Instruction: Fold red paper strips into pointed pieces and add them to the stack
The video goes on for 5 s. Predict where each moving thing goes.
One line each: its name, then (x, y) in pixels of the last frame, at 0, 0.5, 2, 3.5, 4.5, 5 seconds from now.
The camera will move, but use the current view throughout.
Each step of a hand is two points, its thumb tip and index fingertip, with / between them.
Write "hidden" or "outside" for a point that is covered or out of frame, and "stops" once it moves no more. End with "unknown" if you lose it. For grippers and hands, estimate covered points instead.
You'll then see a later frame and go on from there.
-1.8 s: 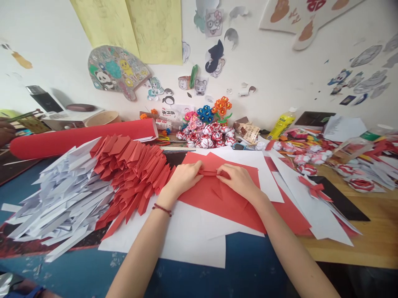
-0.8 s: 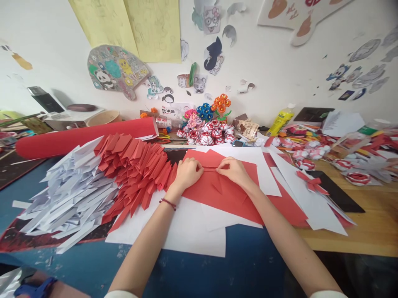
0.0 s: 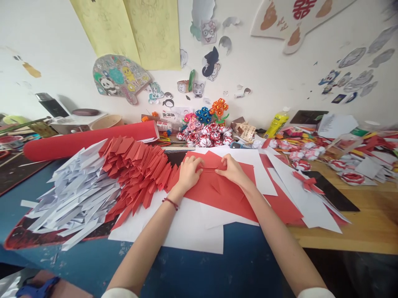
folded red paper strip: (209, 168) (209, 168) (210, 169) (210, 168) (124, 152) (125, 154)
left hand: (201, 169)/(204, 167) (196, 168)/(203, 172) (202, 169)/(203, 171) (207, 170)/(204, 170) (127, 147)/(127, 150) (126, 151)/(124, 156)
right hand: (217, 170)/(222, 163) (218, 170)/(221, 165) (218, 170)/(218, 175) (219, 168)/(215, 170) (223, 159)/(218, 161) (220, 162)/(215, 165)

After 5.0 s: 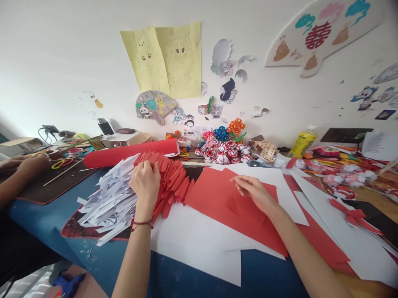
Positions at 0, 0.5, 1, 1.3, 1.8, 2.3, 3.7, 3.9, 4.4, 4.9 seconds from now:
small red paper sheet: (247, 209) (247, 209) (245, 197) (236, 180) (229, 172) (230, 175) (225, 173) (225, 174) (230, 173) (234, 172)
left hand: (155, 164)/(153, 167) (214, 182)/(212, 185) (241, 195)/(237, 192) (228, 168)/(232, 170) (224, 165)/(228, 162) (230, 172)/(230, 165) (222, 172)/(219, 168) (224, 172)/(221, 173) (221, 176)/(227, 166) (228, 177)/(232, 167)
right hand: (237, 179)/(232, 182) (246, 173)/(242, 174) (238, 178)/(235, 179) (239, 174)/(235, 177) (233, 166)/(228, 168) (234, 168)/(228, 171) (229, 173)/(228, 179) (229, 172)/(228, 176) (230, 172)/(228, 178) (234, 169)/(231, 173)

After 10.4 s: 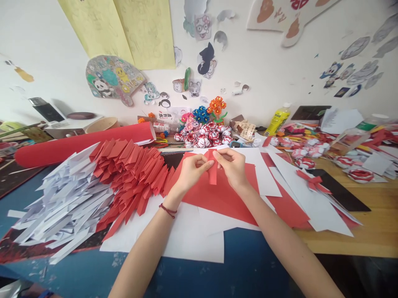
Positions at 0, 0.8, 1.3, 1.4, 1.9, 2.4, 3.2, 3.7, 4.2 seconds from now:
small red paper sheet: (213, 167) (219, 161) (218, 161) (213, 163) (209, 169) (212, 170) (223, 161) (229, 155) (211, 162)
left hand: (216, 162)/(210, 167) (221, 169)/(214, 171) (214, 162)/(212, 163) (210, 157)/(209, 160) (207, 155)/(205, 162) (208, 156)/(206, 165) (219, 166)/(217, 173) (215, 174)/(215, 177) (215, 170)/(213, 156)
right hand: (216, 152)/(216, 156) (225, 147)/(224, 150) (221, 149)/(221, 152) (216, 151)/(217, 155) (211, 155)/(213, 161) (213, 155)/(215, 160) (227, 145)/(228, 151) (235, 143)/(235, 150) (213, 153)/(214, 156)

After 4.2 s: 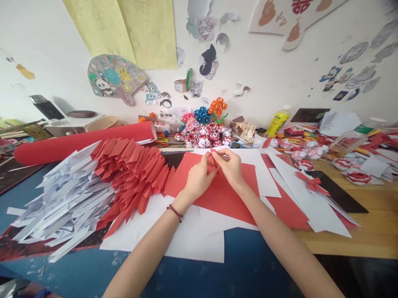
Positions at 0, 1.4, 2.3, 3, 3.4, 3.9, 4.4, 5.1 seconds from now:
small red paper sheet: (212, 161) (210, 162) (206, 162) (209, 163) (210, 163) (212, 165) (211, 167) (212, 170)
left hand: (216, 170)/(214, 156) (206, 160)/(208, 157) (198, 155)/(197, 157) (204, 152)/(202, 155) (204, 153)/(204, 157) (206, 155)/(204, 159) (203, 154)/(203, 158) (205, 157)/(203, 164)
right hand: (215, 153)/(216, 156) (214, 159)/(209, 152) (205, 162)/(203, 160) (208, 160)/(205, 157) (209, 160)/(205, 157) (209, 158)/(210, 165) (208, 161)/(221, 169) (207, 162)/(214, 169)

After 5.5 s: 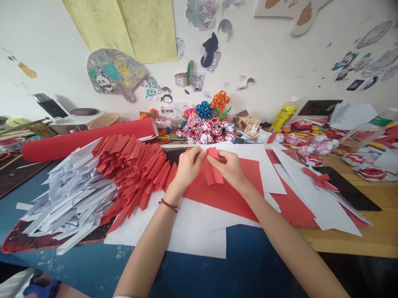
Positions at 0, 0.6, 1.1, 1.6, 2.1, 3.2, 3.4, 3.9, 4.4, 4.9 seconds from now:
small red paper sheet: (213, 166) (218, 147) (213, 143) (209, 143) (210, 140) (213, 144) (213, 144) stops
left hand: (206, 152)/(203, 160) (210, 161)/(208, 164) (207, 158)/(205, 145) (204, 157)/(210, 157) (207, 154)/(205, 153) (208, 155)/(204, 151) (208, 156)/(204, 152) (210, 153)/(206, 158) (209, 154)/(204, 162) (208, 152)/(207, 162)
right hand: (208, 157)/(211, 163) (222, 147)/(223, 144) (214, 152)/(216, 159) (213, 153)/(213, 158) (211, 155)/(211, 158) (209, 159)/(208, 159) (209, 159)/(208, 160) (210, 157)/(208, 156) (212, 154)/(210, 155) (212, 154)/(210, 157)

